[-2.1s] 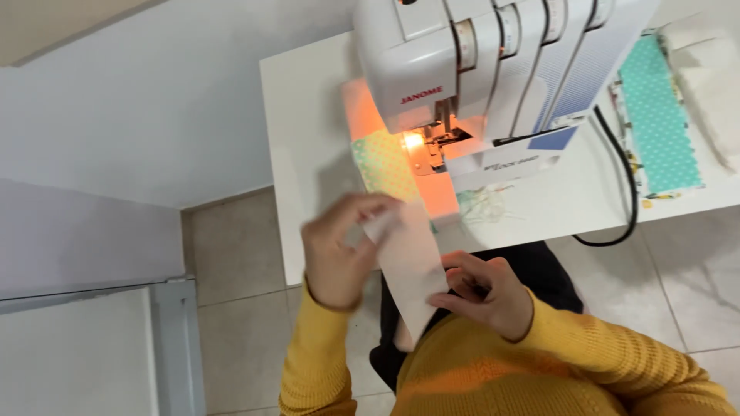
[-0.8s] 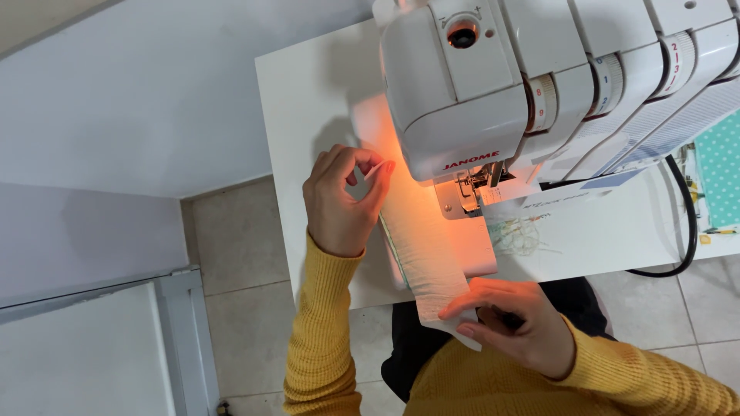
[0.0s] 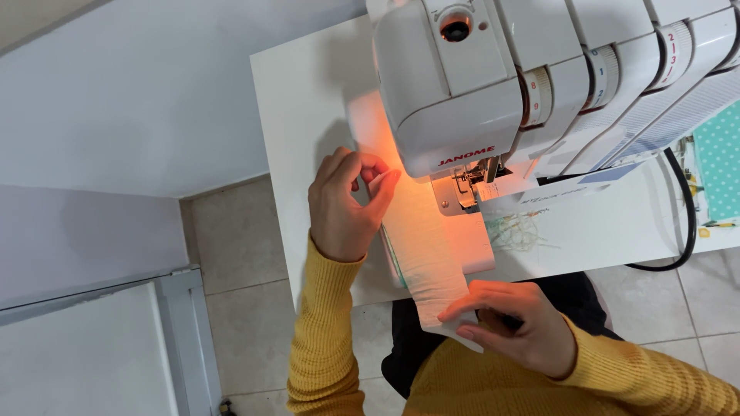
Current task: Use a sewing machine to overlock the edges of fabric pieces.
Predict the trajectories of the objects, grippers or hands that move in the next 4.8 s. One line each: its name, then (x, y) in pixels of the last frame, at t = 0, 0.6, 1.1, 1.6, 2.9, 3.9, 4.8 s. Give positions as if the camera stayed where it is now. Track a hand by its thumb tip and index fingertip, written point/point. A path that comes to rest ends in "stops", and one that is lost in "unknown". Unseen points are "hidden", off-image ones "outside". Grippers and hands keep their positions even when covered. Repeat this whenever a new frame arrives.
white fabric strip: (421, 248) (418, 239) (418, 239) (403, 261) (411, 247) (458, 330) (466, 349)
teal polka-dot fabric strip: (394, 259) (394, 259) (394, 259) (394, 259) (411, 260) (444, 394) outside
dark thread snips: (504, 319) (481, 241) (466, 227) (467, 226) (514, 248) (549, 318) (552, 341)
left hand: (393, 174)/(380, 179) (400, 170)/(388, 174) (395, 174)/(380, 178) (401, 194)/(389, 192) (402, 213)/(375, 190) (441, 338)/(437, 333) (451, 360)/(437, 363)
right hand: (464, 333)/(450, 319) (495, 248)/(471, 195) (480, 229)/(466, 189) (476, 227)/(464, 183) (477, 237)/(481, 212) (488, 313)/(480, 308) (488, 334)/(486, 329)

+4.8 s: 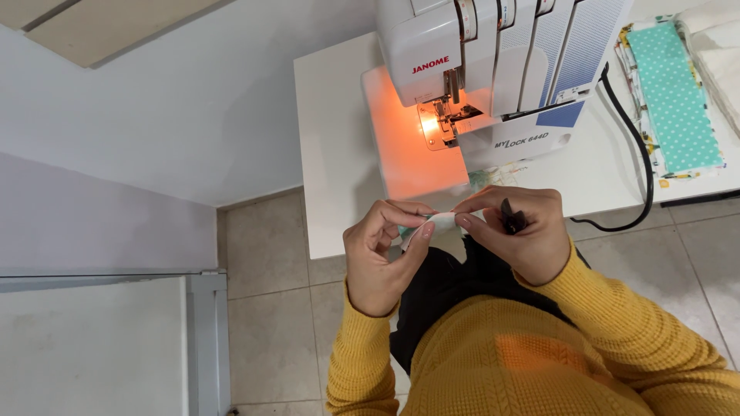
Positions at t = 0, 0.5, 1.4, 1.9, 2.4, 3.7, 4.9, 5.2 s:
white fabric strip: (443, 224) (440, 221) (445, 176) (449, 176) (449, 175) (439, 198) (444, 206) (445, 210)
teal polka-dot fabric strip: (414, 231) (405, 230) hidden hidden hidden (446, 208) (453, 222) (454, 223)
dark thread snips: (511, 218) (503, 224) (481, 217) (482, 167) (478, 177) (497, 263) (519, 320) (514, 324)
left hand: (430, 228)/(418, 226) (431, 222)/(417, 223) (432, 154)/(423, 134) (445, 186)/(441, 167) (445, 190)/(438, 164) (441, 251)/(428, 230) (452, 267)/(455, 252) (454, 271)/(458, 263)
right hand: (462, 219)/(460, 213) (451, 234)/(460, 213) (470, 195)/(457, 176) (467, 142)/(465, 129) (475, 167)/(478, 141) (468, 265)/(471, 263) (510, 299)/(483, 277) (503, 299)/(480, 280)

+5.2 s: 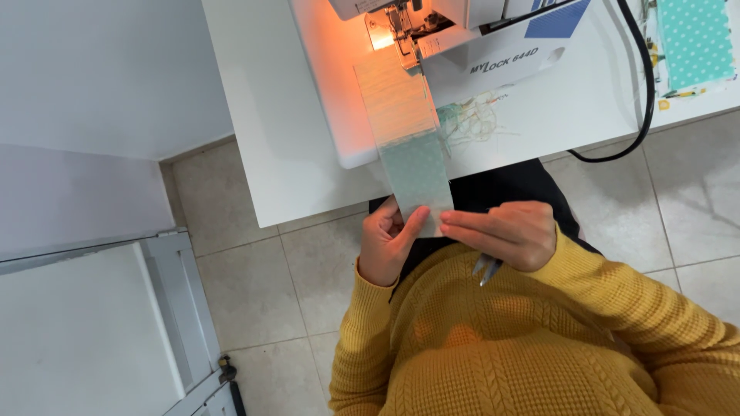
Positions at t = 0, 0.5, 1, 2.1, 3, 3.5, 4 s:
white fabric strip: (408, 143) (409, 148) (414, 141) (422, 146) (415, 126) (415, 120) (413, 111)
teal polka-dot fabric strip: (413, 159) (400, 196) hidden hidden hidden hidden hidden
dark thread snips: (487, 267) (505, 292) (509, 291) (490, 274) (487, 259) (485, 252) (484, 245)
left hand: (423, 212)/(426, 203) (413, 204)/(419, 186) (349, 147)/(347, 139) (400, 114)/(400, 78) (399, 114)/(388, 64) (400, 104)/(386, 54) (394, 94)/(381, 42)
right hand: (475, 240)/(449, 223) (482, 245)/(463, 236) (478, 236)/(464, 230) (478, 230)/(452, 218) (469, 222)/(449, 205) (471, 215)/(447, 197) (472, 205)/(443, 190)

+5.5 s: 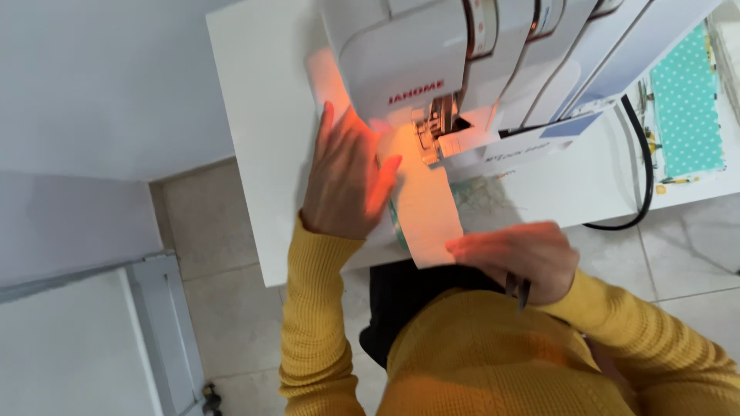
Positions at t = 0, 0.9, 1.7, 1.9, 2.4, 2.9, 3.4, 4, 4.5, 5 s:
white fabric strip: (421, 191) (407, 194) (407, 187) (408, 189) (405, 176) (403, 164) (399, 152) (392, 141) (386, 141) (388, 159)
teal polka-dot fabric strip: (399, 225) (381, 198) (377, 181) (377, 181) hidden hidden hidden hidden hidden hidden
dark thread snips: (519, 289) (485, 321) (477, 316) (473, 310) (481, 305) (481, 293) (479, 283) (475, 266) (478, 239) (482, 265)
left hand: (401, 168)/(384, 138) (414, 262)/(416, 262) (408, 257)/(412, 258) (412, 257)/(412, 261) (396, 251)/(419, 218) (398, 241)/(417, 201) (391, 229)/(411, 185) (387, 217)/(404, 170) (381, 210)/(396, 164) (386, 236)/(412, 210)
right hand: (478, 257)/(463, 250) (473, 276)/(449, 266) (466, 274)/(446, 262) (464, 270)/(444, 258) (465, 268)/(448, 258) (469, 258)/(444, 242) (470, 249)/(442, 233) (464, 233)/(439, 218) (463, 215)/(438, 204) (468, 229)/(442, 217)

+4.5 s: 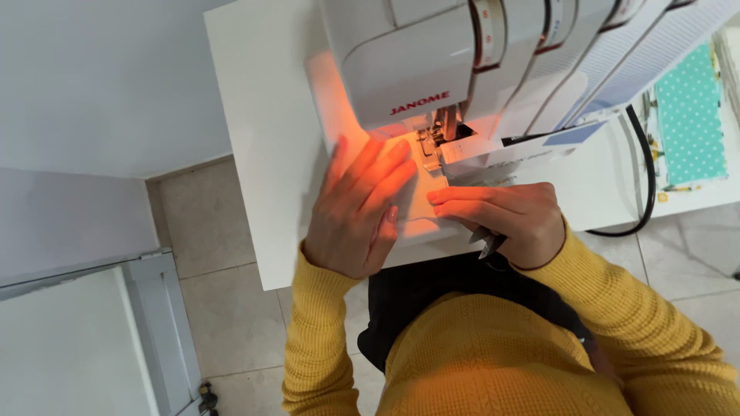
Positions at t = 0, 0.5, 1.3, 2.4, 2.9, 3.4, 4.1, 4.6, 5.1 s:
white fabric strip: (395, 141) (397, 159) (396, 149) (386, 136) (381, 138) hidden hidden (350, 163) (364, 191)
teal polka-dot fabric strip: hidden hidden hidden hidden hidden hidden hidden (326, 191) (370, 213)
dark thread snips: (487, 242) (489, 267) (483, 234) (509, 258) (497, 257) (494, 252) (498, 238) (416, 177) (410, 149)
left hand: (389, 211)/(405, 165) (394, 237)/(421, 211) (388, 222)/(415, 184) (391, 209)/(408, 157) (397, 202)/(404, 144) (384, 138)/(389, 97) (362, 121)/(349, 69) (329, 115)/(303, 93) (356, 173)/(335, 178)
right hand: (472, 217)/(447, 206) (475, 231)/(450, 218) (480, 214)/(443, 195) (485, 225)/(510, 237) (478, 230)/(503, 238) (478, 227)/(500, 237) (477, 248)/(489, 220) (419, 202)/(443, 174) (445, 166)/(446, 149)

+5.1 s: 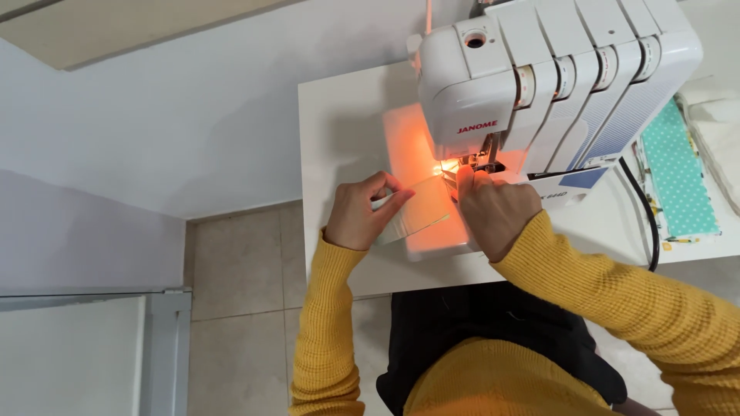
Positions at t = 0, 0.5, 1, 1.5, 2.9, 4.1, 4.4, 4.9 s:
white fabric strip: (414, 208) (406, 224) (522, 340) (548, 316) (546, 300) (662, 319) outside outside
teal polka-dot fabric strip: (416, 226) (409, 232) (522, 340) (548, 316) (546, 300) (662, 319) outside outside
dark thread snips: (452, 181) (457, 184) (600, 321) (616, 306) (492, 292) (687, 321) outside outside
left hand: (410, 193)/(391, 196) (408, 205)/(394, 205) (500, 332)/(498, 325) (496, 304)/(487, 307) (478, 293)/(477, 288) (676, 309)/(675, 303) outside outside
right hand: (479, 196)/(481, 183) (466, 208)/(480, 183) (569, 318)/(567, 314) (595, 301)/(600, 302) (498, 301)/(509, 295) (677, 325)/(677, 306) outside outside

